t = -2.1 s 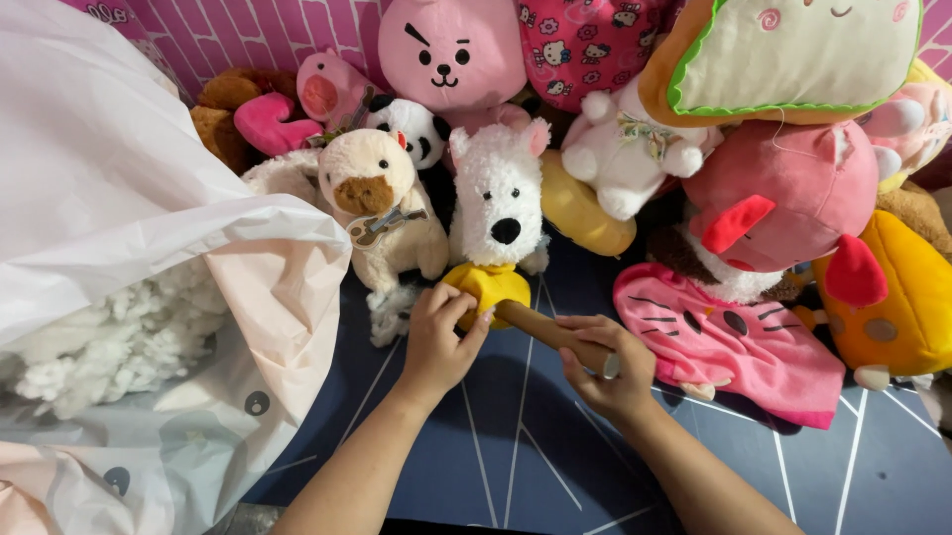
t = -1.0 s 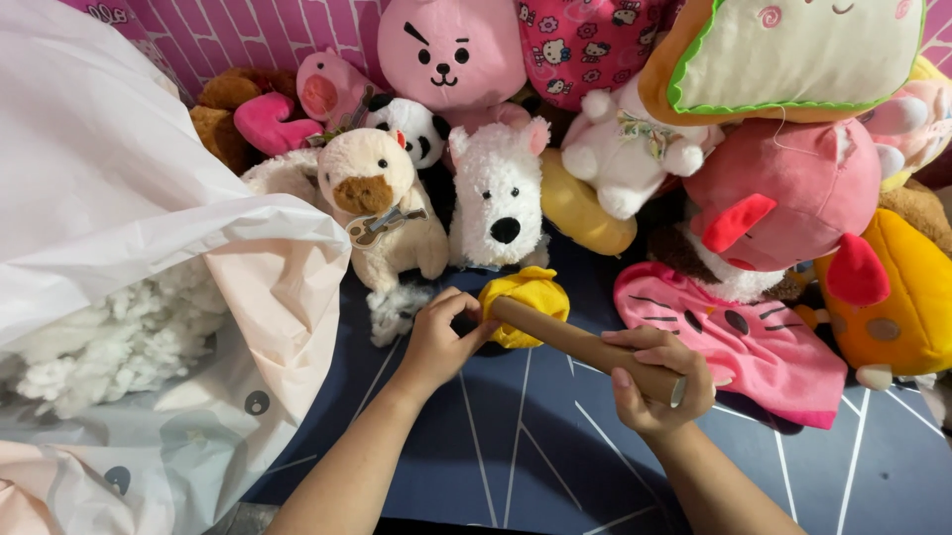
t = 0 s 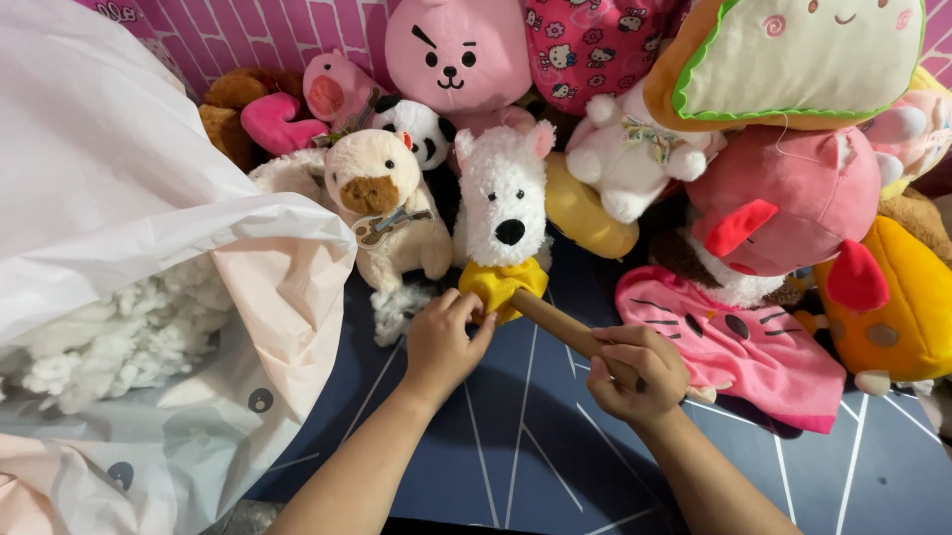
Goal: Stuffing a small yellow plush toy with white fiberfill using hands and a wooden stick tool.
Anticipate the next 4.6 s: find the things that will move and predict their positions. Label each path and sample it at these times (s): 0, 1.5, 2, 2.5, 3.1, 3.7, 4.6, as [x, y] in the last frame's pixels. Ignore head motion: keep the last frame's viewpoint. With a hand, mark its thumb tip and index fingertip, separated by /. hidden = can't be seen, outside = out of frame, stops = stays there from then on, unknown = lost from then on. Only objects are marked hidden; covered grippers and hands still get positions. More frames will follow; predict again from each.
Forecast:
brown tube-shaped stick: [574, 334] [607, 274] [594, 283] stops
small tuft of white fiberfill: [396, 311] hidden [432, 302] [521, 360] [497, 387] stops
left hand: [494, 318]/[477, 319] [423, 325]/[419, 286] [420, 303]/[432, 293] [508, 365]/[536, 344] [481, 325]/[485, 325] [503, 320]/[485, 337] [478, 310]/[481, 326]
right hand: [589, 352]/[599, 354] [633, 292]/[629, 278] [602, 301]/[618, 281] [524, 372]/[530, 330] [559, 326]/[557, 323] [542, 333]/[544, 333] [509, 341]/[478, 329]

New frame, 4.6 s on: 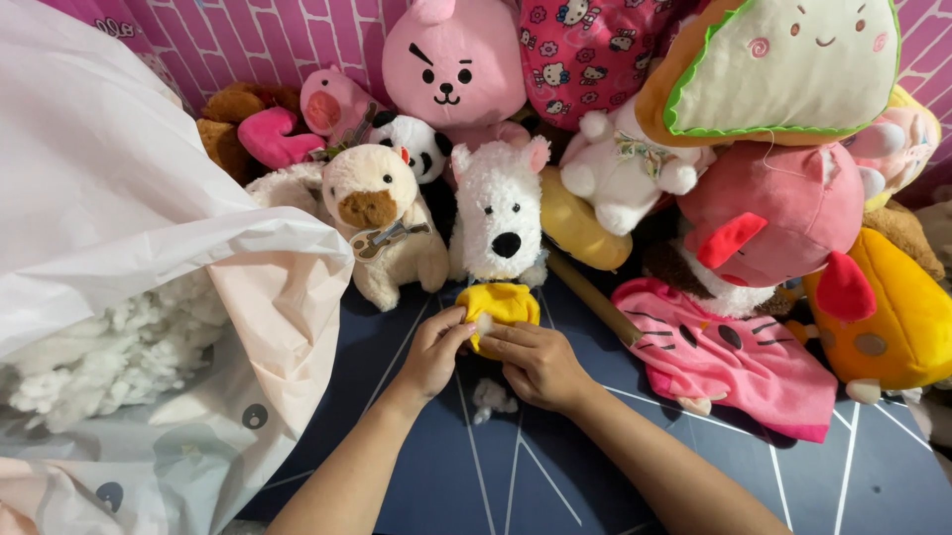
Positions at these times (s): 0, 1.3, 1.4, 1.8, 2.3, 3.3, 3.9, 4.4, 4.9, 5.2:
small yellow plush toy shell: [498, 311] [493, 308] [494, 307] [488, 307] [499, 319] [514, 328] [503, 321] [496, 313] stops
brown tube-shaped stick: [593, 299] [593, 299] [593, 299] [593, 299] [593, 299] [593, 299] [593, 299] [593, 299] [602, 290] [644, 298]
small tuft of white fiberfill: [492, 400] [492, 400] [489, 402] hidden hidden hidden [536, 327] hidden hidden hidden
left hand: [474, 322]/[477, 337] [467, 316]/[462, 317] [467, 315]/[461, 321] [455, 309]/[451, 315] [480, 335]/[472, 338] [507, 355]/[500, 364] [480, 329]/[478, 341] [462, 309]/[462, 315] [508, 351]/[474, 350] [483, 328]/[470, 334]
right hand: [505, 352]/[475, 341] [508, 380]/[515, 368] [470, 431]/[476, 380] [494, 383]/[484, 372] [522, 335]/[539, 340] [526, 354]/[540, 324] [530, 343]/[530, 304] [532, 335]/[535, 314] [616, 320]/[628, 295] [686, 299]/[705, 292]

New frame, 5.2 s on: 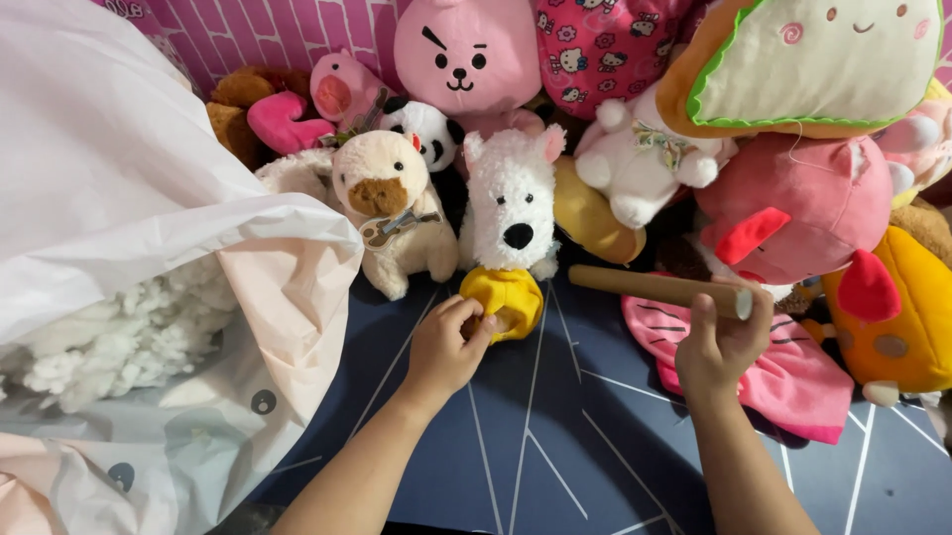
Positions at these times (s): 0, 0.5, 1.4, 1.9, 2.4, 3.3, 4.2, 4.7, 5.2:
brown tube-shaped stick: [659, 291] [563, 370] [541, 359] [543, 385] [533, 366] [537, 362] [550, 356] [560, 363] [547, 356]
left hand: [494, 318]/[480, 324] [482, 310]/[475, 320] [506, 341]/[499, 352] [485, 316]/[479, 312] [495, 339]/[491, 349] [507, 346]/[493, 357] [526, 343]/[517, 349] [502, 321]/[499, 326] [511, 335]/[503, 354]
right hand: [702, 293]/[722, 286] [590, 413]/[610, 380] [521, 354]/[526, 346] [541, 407]/[549, 388] [518, 368]/[521, 358] [519, 361]/[521, 347] [532, 350]/[532, 344] [554, 385]/[571, 370] [525, 351]/[532, 345]

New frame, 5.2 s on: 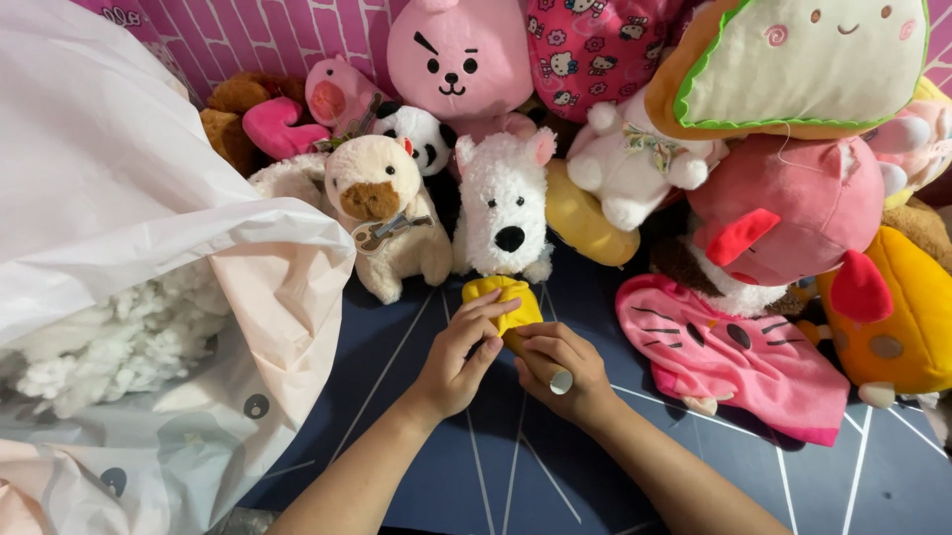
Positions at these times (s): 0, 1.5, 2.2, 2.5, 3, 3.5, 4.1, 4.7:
brown tube-shaped stick: [538, 358] [545, 304] [547, 329] stops
large clump of white fiberfill: hidden hidden hidden [206, 301] [209, 317] [199, 333] [196, 324] [194, 317]
left hand: [503, 337]/[495, 356] [486, 327]/[474, 336] [230, 309]/[185, 283] [238, 320]/[214, 276] [179, 340]/[190, 302] [185, 363]/[175, 335] [249, 363]/[139, 295] [201, 358]/[184, 343]
right hand: [517, 354]/[523, 347] [570, 323]/[577, 301] [583, 311]/[588, 294] [581, 314]/[585, 297] [580, 314]/[582, 302] stops

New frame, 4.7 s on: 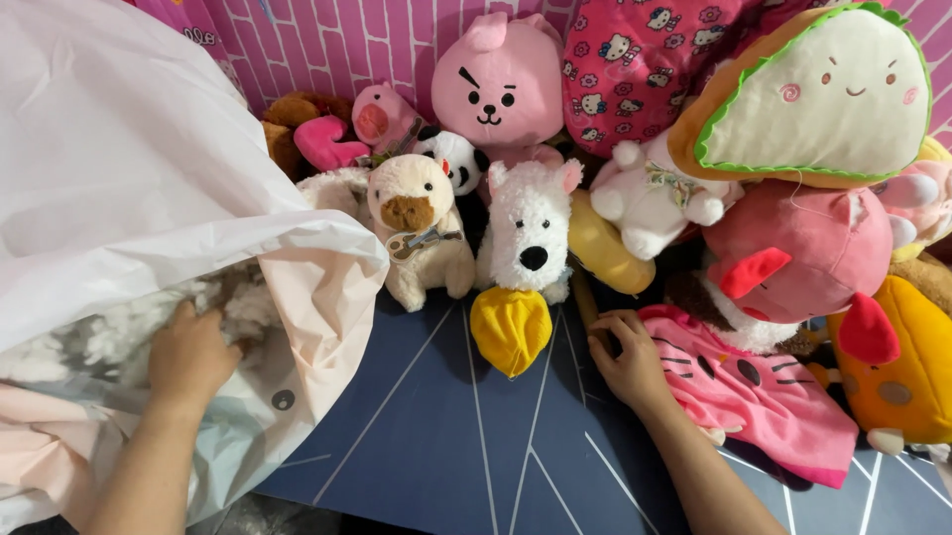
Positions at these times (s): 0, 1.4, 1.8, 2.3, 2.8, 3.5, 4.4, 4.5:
small yellow plush toy shell: [510, 328] [510, 328] [510, 328] [523, 330] [616, 304] [632, 292] [610, 313] [603, 315]
large clump of white fiberfill: [231, 309] [364, 382] [446, 327] [448, 330] [529, 339] [541, 334] [513, 361] [513, 361]
left hand: [232, 348]/[218, 333] [364, 392]/[355, 338] [438, 358]/[429, 320] [439, 357]/[433, 320] [541, 391]/[547, 356] [565, 399]/[572, 326] [461, 300]/[459, 300] [458, 299]/[456, 299]
right hand: [593, 339]/[592, 329] [595, 333]/[599, 325] [599, 331]/[603, 317] [554, 348]/[549, 334] [636, 312]/[656, 313] [653, 303]/[675, 305] [624, 323]/[643, 319] [614, 325]/[634, 318]

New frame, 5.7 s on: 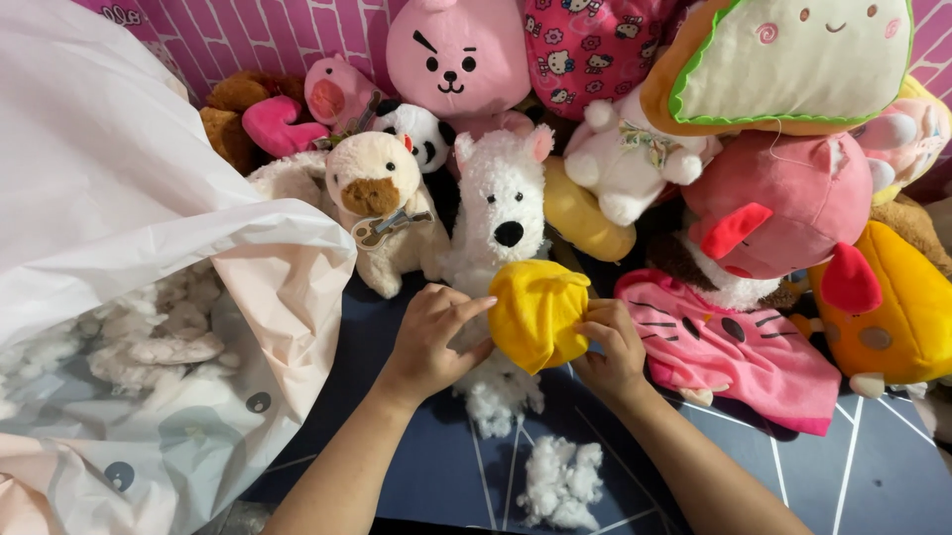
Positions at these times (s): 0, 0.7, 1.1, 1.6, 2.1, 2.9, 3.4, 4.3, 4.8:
small yellow plush toy shell: [538, 314] [454, 270] [411, 251] [434, 268] [445, 293] [443, 306] [451, 311] [455, 316] [474, 337]
brown tube-shaped stick: [589, 324] [589, 324] [589, 324] [589, 324] [598, 303] [610, 276] [600, 288] [582, 374] [602, 345]
large clump of white fiberfill: [491, 357] [491, 357] [479, 335] [523, 330] [553, 314] [566, 338] [566, 338] [572, 315] [582, 296]
left hand: [497, 335]/[497, 299] [415, 296]/[412, 285] [375, 281]/[374, 279] [390, 274]/[389, 277] [419, 295]/[405, 294] [414, 313]/[406, 312] [417, 280]/[417, 314] [423, 292]/[417, 282] [453, 312]/[443, 309]
right hand: [559, 326]/[575, 322] [523, 446]/[523, 413] [458, 443]/[446, 395] [489, 343]/[483, 311] [545, 326]/[551, 292] [626, 309]/[642, 294] [611, 330]/[626, 300] [623, 416]/[631, 400] [633, 376]/[662, 374]

